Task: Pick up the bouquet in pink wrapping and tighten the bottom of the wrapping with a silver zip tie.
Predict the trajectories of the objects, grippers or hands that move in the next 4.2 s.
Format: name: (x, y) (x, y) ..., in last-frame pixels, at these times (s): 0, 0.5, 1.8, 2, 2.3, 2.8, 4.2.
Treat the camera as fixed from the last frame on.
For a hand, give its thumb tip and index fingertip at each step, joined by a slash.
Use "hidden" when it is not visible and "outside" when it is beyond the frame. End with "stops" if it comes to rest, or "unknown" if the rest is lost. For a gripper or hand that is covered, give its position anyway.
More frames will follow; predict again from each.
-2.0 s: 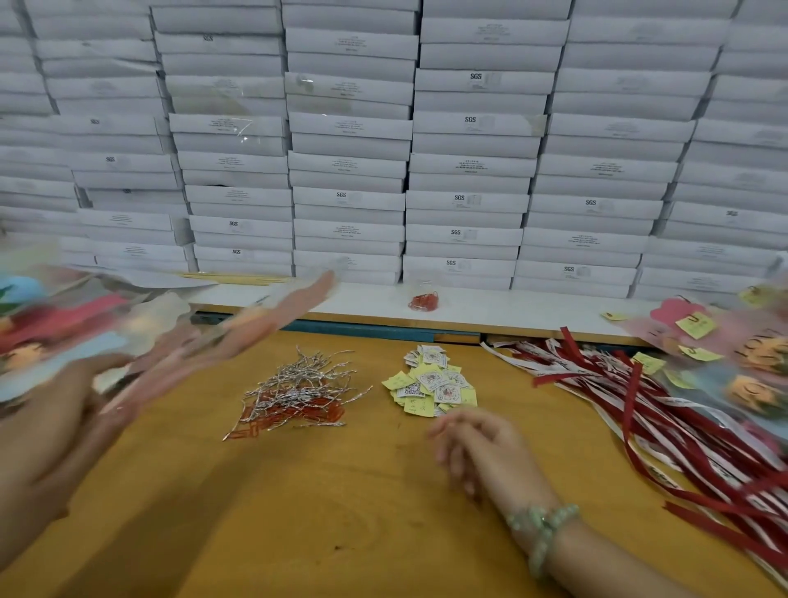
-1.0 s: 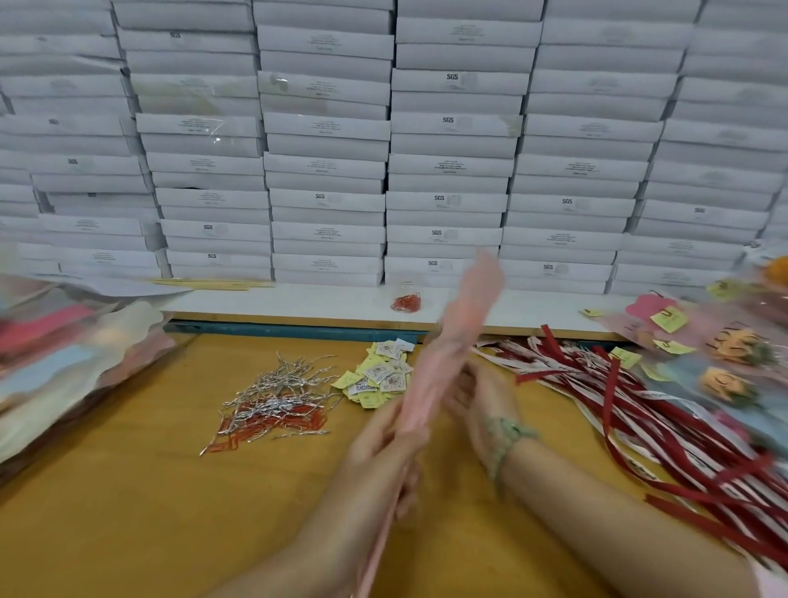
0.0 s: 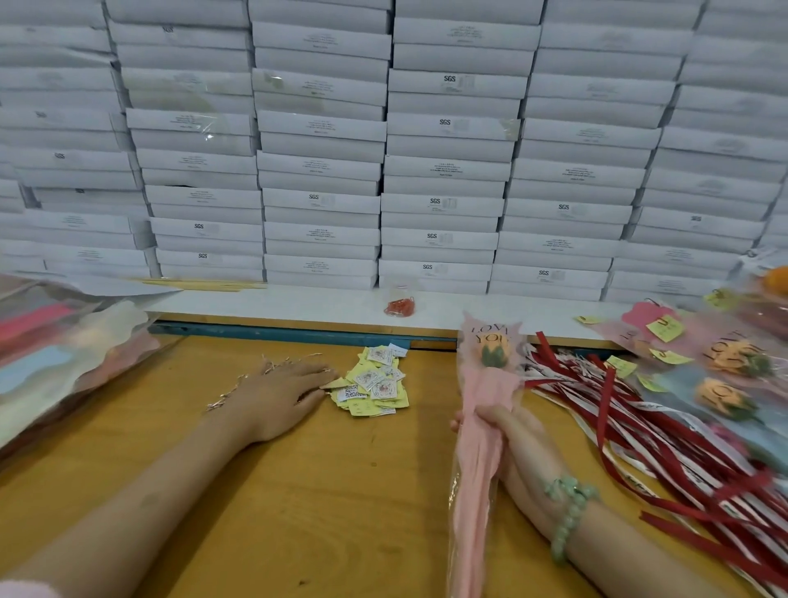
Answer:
rose bouquet in pink wrapping: (479, 441) (477, 445) (474, 447) (472, 446) (472, 440) (473, 437) (426, 471)
pile of yellow and white tags: (372, 382) (372, 382) (372, 382) (372, 382) (381, 392) (377, 398) (326, 383)
pile of silver twist ties: (252, 388) (218, 391) (217, 393) (227, 395) stops
left hand: (324, 387)/(339, 366) (289, 375)/(302, 358) (276, 378)/(296, 375) (316, 372)/(339, 367) (414, 355)/(406, 342) (412, 365)/(393, 354) (429, 518)/(447, 501)
right hand: (471, 410)/(462, 404) (467, 409)/(459, 400) (462, 413)/(454, 406) (463, 413)/(453, 404) (463, 414)/(452, 406) (462, 417)/(450, 411) (430, 418)/(415, 427)

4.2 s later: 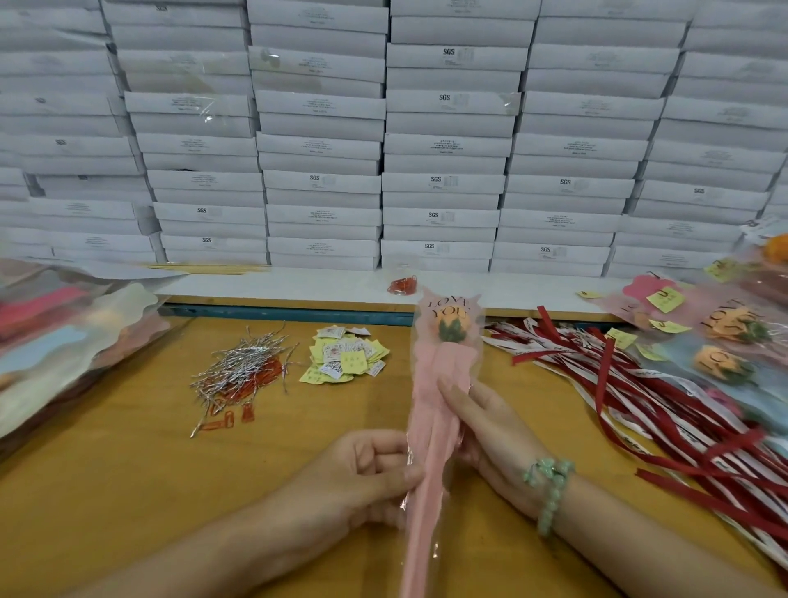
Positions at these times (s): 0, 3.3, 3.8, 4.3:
rose bouquet in pink wrapping: (431, 432) (390, 402) (384, 405) (402, 416)
silver twist tie: hidden hidden (456, 368) (393, 442)
left hand: (434, 472)/(451, 458) (407, 477)/(425, 442) (397, 442)/(412, 408) (404, 460)/(418, 437)

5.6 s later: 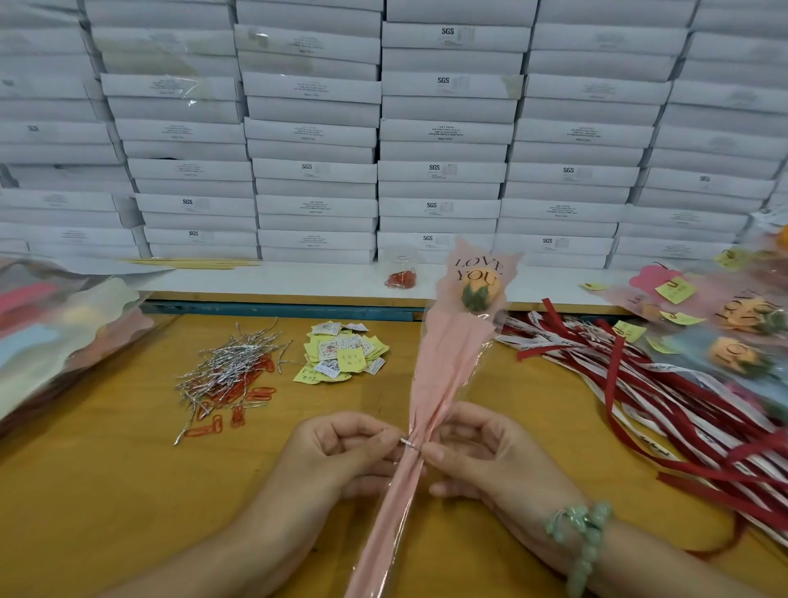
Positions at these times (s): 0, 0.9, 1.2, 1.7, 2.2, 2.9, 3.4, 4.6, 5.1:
rose bouquet in pink wrapping: (425, 417) (433, 419) (430, 420) (426, 423) (418, 422) (415, 421) stops
left hand: (403, 440)/(412, 441) (411, 461)/(409, 443) (407, 456)/(398, 437) (411, 447)/(423, 439) (414, 451)/(411, 435) (410, 454)/(418, 430) (413, 461)/(423, 426) (409, 453)/(414, 421) (416, 461)/(423, 421)
right hand: (416, 459)/(411, 436) (418, 462)/(398, 447) (413, 459)/(410, 451) (416, 446)/(411, 456) (415, 448)/(415, 467) (420, 437)/(421, 468) (418, 446)/(427, 461) (515, 380)/(542, 393) unknown

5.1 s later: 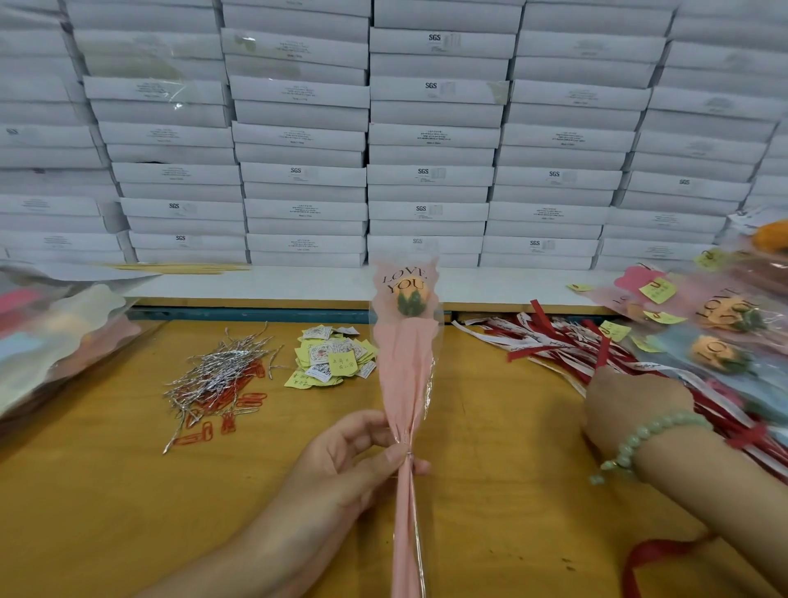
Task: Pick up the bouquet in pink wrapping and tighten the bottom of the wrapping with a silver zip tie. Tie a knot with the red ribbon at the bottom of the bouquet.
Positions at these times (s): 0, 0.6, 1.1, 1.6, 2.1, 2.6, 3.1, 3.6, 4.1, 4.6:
rose bouquet in pink wrapping: (404, 422) (405, 425) (419, 432) (412, 450) stops
silver twist tie: (408, 454) (409, 459) (420, 466) (406, 489) (404, 495) stops
red ribbon: hidden hidden (471, 459) (472, 476) (445, 481) (452, 474) (438, 429) (453, 490) (459, 457) (445, 458)
left hand: (409, 463)/(415, 423) (410, 461)/(416, 423) (430, 470)/(432, 432) (405, 463)/(399, 450) (385, 401)/(386, 375) (338, 346)/(357, 293) (381, 383)/(390, 348) (418, 420)/(442, 419) (426, 422)/(426, 394) (400, 383)/(414, 359)

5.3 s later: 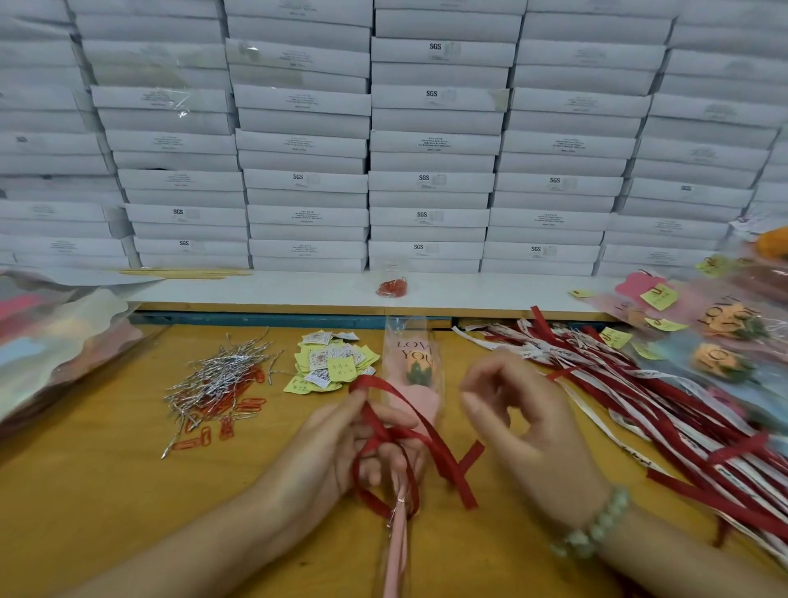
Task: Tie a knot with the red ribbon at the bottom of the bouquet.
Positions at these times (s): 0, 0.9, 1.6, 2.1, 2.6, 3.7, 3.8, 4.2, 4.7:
red ribbon: (406, 438) (410, 451) (406, 450) (415, 447) (410, 441) (410, 487) (409, 486) (410, 485) (418, 480)
left hand: (372, 390)/(415, 425) (393, 431)/(398, 433) (412, 436)/(407, 432) (412, 441)/(407, 437) (406, 433)/(403, 428) (285, 393)/(281, 312) (296, 404)/(338, 325) (404, 504)/(386, 498) (403, 445)/(399, 474)
right hand: (457, 397)/(455, 393) (430, 442)/(421, 435) (392, 478)/(405, 490) (410, 464)/(439, 459) (417, 459)/(426, 432) (475, 461)/(465, 450) (468, 460)/(458, 445) (434, 501)/(442, 494) (443, 485)/(445, 481)

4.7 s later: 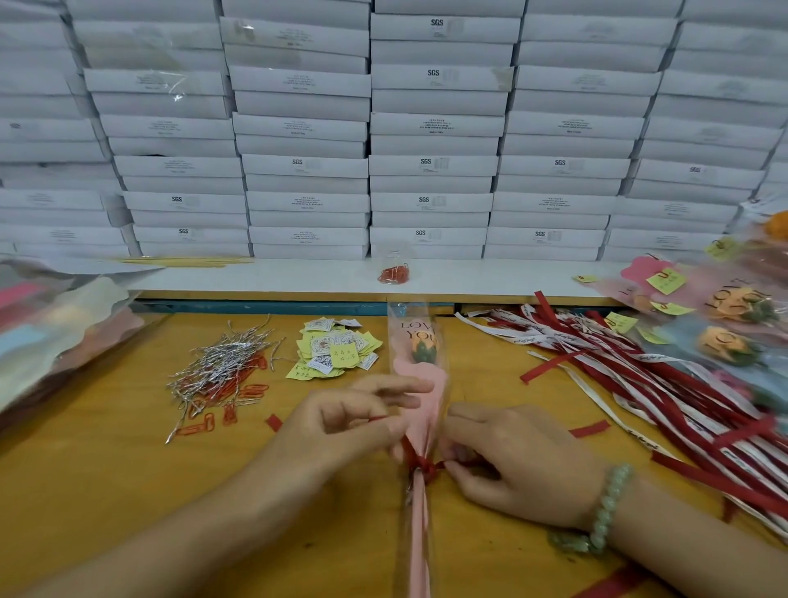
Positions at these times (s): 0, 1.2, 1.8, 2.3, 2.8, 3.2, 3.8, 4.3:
red ribbon: (421, 464) (405, 454) (411, 449) (402, 453) (420, 463) (420, 445) (444, 469) (440, 468)
left hand: (407, 428)/(402, 458) (442, 460)/(459, 464) (415, 417)/(415, 475) (417, 445)/(412, 431) (429, 465)/(428, 455) (414, 454)/(412, 449) (412, 496)/(408, 490) (290, 321)/(306, 342)
right hand: (446, 469)/(448, 465) (460, 386)/(420, 400) (419, 439)/(424, 434) (405, 468)/(418, 446) (419, 457)/(415, 422) (424, 442)/(428, 425) (465, 438)/(455, 423) (462, 399)/(457, 419)

